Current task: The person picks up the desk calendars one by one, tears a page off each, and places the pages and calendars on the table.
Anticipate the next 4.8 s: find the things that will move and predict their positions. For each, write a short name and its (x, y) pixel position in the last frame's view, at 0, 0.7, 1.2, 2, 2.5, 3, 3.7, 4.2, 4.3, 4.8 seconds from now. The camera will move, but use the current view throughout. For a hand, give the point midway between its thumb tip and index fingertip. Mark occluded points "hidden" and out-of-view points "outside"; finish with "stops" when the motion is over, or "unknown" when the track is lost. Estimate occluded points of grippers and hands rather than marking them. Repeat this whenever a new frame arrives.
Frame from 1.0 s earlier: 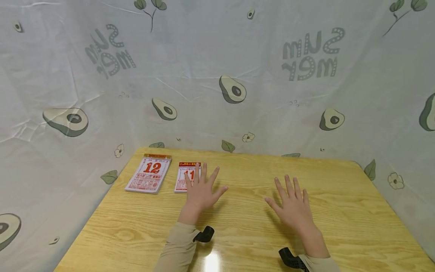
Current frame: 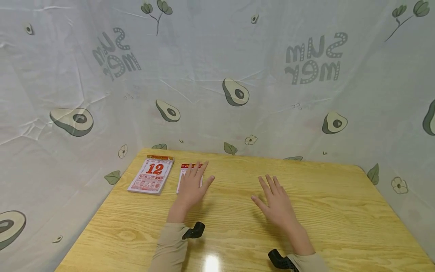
left hand: (215, 170) (187, 163) (176, 165) (173, 166) (176, 168) (175, 167) (178, 169) (185, 173) stops
right hand: (260, 187) (232, 184) (217, 180) stops

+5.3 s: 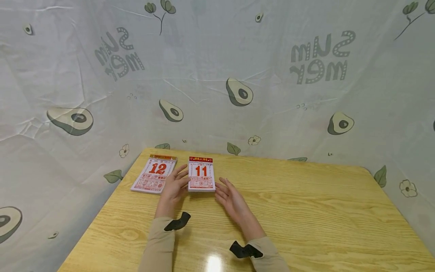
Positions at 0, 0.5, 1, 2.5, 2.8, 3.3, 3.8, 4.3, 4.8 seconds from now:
small red-and-white tear-off calendar: (201, 174) (212, 173) (223, 175) (241, 180) (240, 180) (241, 181) (243, 182) stops
left hand: (193, 171) (203, 170) (213, 171) (232, 175) (231, 175) (232, 175) (234, 177) stops
right hand: (227, 179) (233, 179) (240, 183) (258, 188) (260, 186) (260, 183) (246, 195) stops

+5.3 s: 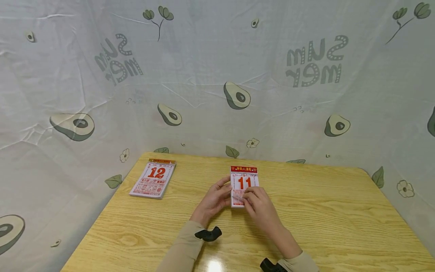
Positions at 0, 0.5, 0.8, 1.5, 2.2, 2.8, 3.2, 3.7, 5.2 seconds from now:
small red-and-white tear-off calendar: (245, 187) (246, 188) (246, 189) (246, 190) (248, 191) (249, 190) (249, 191) (251, 192) (252, 196)
calendar page with red number 11: (245, 188) (246, 187) (246, 187) (247, 186) (253, 185) (256, 186) (257, 186) (259, 186) (268, 185)
left hand: (237, 181) (239, 183) (240, 183) (240, 182) (240, 183) (240, 183) (241, 183) (241, 184) (244, 187)
right hand: (247, 199) (250, 196) (252, 194) (257, 189) (269, 184) (271, 183) (271, 184) (273, 183) (286, 179)

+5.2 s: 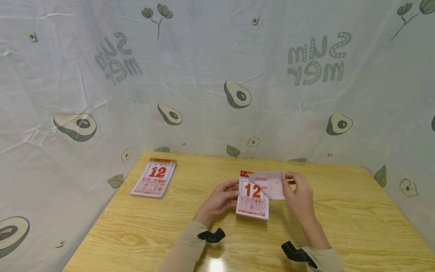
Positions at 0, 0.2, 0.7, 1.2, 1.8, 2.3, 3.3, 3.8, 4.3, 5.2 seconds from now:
small red-and-white tear-off calendar: (253, 195) (254, 197) (256, 199) (256, 198) (254, 195) (251, 190) (245, 186) (249, 186) (258, 183) (278, 183)
calendar page with red number 11: (269, 184) (271, 184) (274, 184) (274, 184) (272, 185) (276, 178) (297, 169) (311, 170) (317, 169) (330, 177)
left hand: (245, 187) (246, 188) (248, 189) (248, 189) (247, 187) (243, 183) (237, 181) (240, 180) (249, 178) (268, 177)
right hand: (287, 178) (289, 177) (292, 177) (292, 178) (291, 179) (296, 177) (315, 172) (324, 172) (335, 173) (351, 182)

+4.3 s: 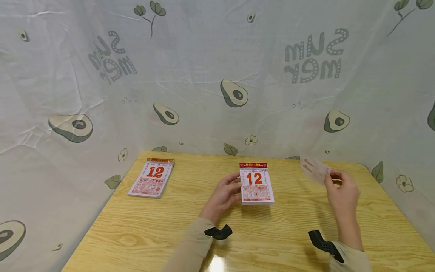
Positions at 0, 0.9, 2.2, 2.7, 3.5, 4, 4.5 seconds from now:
small red-and-white tear-off calendar: (256, 183) (276, 183) (290, 191) (294, 191) (302, 193) (314, 195) (321, 194)
calendar page with red number 11: (315, 169) (327, 178) (322, 194) (329, 195) (341, 196) (352, 198) (361, 199)
left hand: (247, 178) (266, 177) (282, 183) (287, 182) (294, 184) (302, 185) (308, 184)
right hand: (332, 174) (348, 182) (338, 203) (335, 202) (344, 205) (353, 207) (361, 207)

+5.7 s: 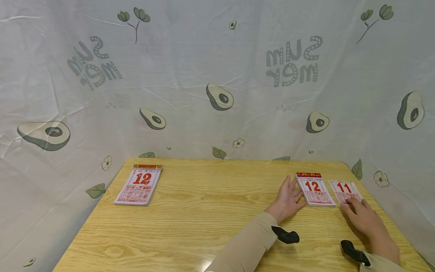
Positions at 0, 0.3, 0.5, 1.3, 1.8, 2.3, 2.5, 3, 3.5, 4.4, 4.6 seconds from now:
left hand: (298, 176) (295, 176) (292, 175) (279, 172) (261, 175) (234, 172) (223, 169) (195, 162) (165, 162) (128, 172) (122, 176)
right hand: (349, 200) (351, 199) (353, 198) (346, 189) (333, 183) (313, 184) (299, 183) (270, 193) (246, 206) (202, 206) (195, 206)

